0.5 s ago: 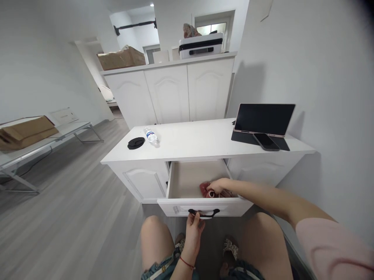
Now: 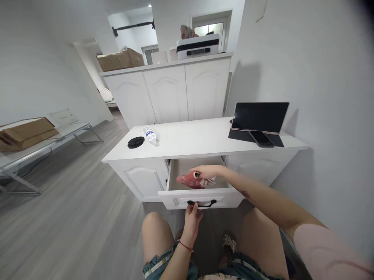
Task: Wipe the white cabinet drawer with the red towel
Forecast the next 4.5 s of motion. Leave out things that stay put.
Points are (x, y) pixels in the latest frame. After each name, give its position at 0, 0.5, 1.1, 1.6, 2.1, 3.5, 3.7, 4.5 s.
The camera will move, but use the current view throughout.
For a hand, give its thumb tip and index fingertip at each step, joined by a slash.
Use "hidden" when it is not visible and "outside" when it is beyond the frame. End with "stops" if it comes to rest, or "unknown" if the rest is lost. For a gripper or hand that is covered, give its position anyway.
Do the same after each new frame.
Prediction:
red towel with pale border: (193, 180) (176, 189) (220, 187) (227, 196) (191, 206) (260, 197) (253, 200) hidden
white drawer with black handle: (202, 198) (202, 190) (200, 192) (201, 191) (201, 190) (200, 189) (199, 183) (196, 166)
left hand: (198, 202)/(194, 208) (195, 182)/(197, 182) (197, 196)/(194, 200) (197, 195)/(193, 200) (189, 204)/(187, 206) (199, 192)/(195, 195) (199, 186)/(195, 189) (197, 167)/(192, 171)
right hand: (200, 180)/(188, 178) (177, 196)/(172, 196) (221, 194)/(213, 193) (224, 203)/(225, 196) (191, 202)/(191, 203) (264, 194)/(259, 190) (257, 198)/(253, 191) unknown

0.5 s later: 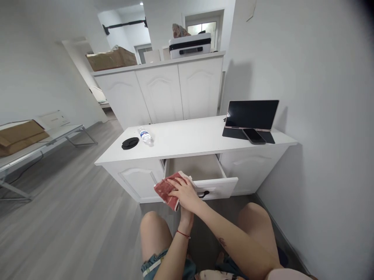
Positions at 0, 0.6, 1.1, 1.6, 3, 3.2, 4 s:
red towel with pale border: (172, 189) (215, 185) (222, 193) (187, 205) (252, 192) (246, 196) hidden
white drawer with black handle: (197, 188) (196, 190) (197, 190) (197, 189) (196, 187) (194, 182) (192, 165)
left hand: (190, 181)/(192, 181) (192, 194)/(190, 198) (192, 194)/(189, 199) (184, 203)/(182, 205) (195, 191)/(191, 194) (194, 184)/(190, 188) (192, 166)/(187, 170)
right hand: (173, 196)/(167, 196) (215, 192)/(208, 191) (219, 200)/(220, 193) (187, 201)/(187, 202) (256, 190)/(251, 186) (249, 193)/(246, 187) unknown

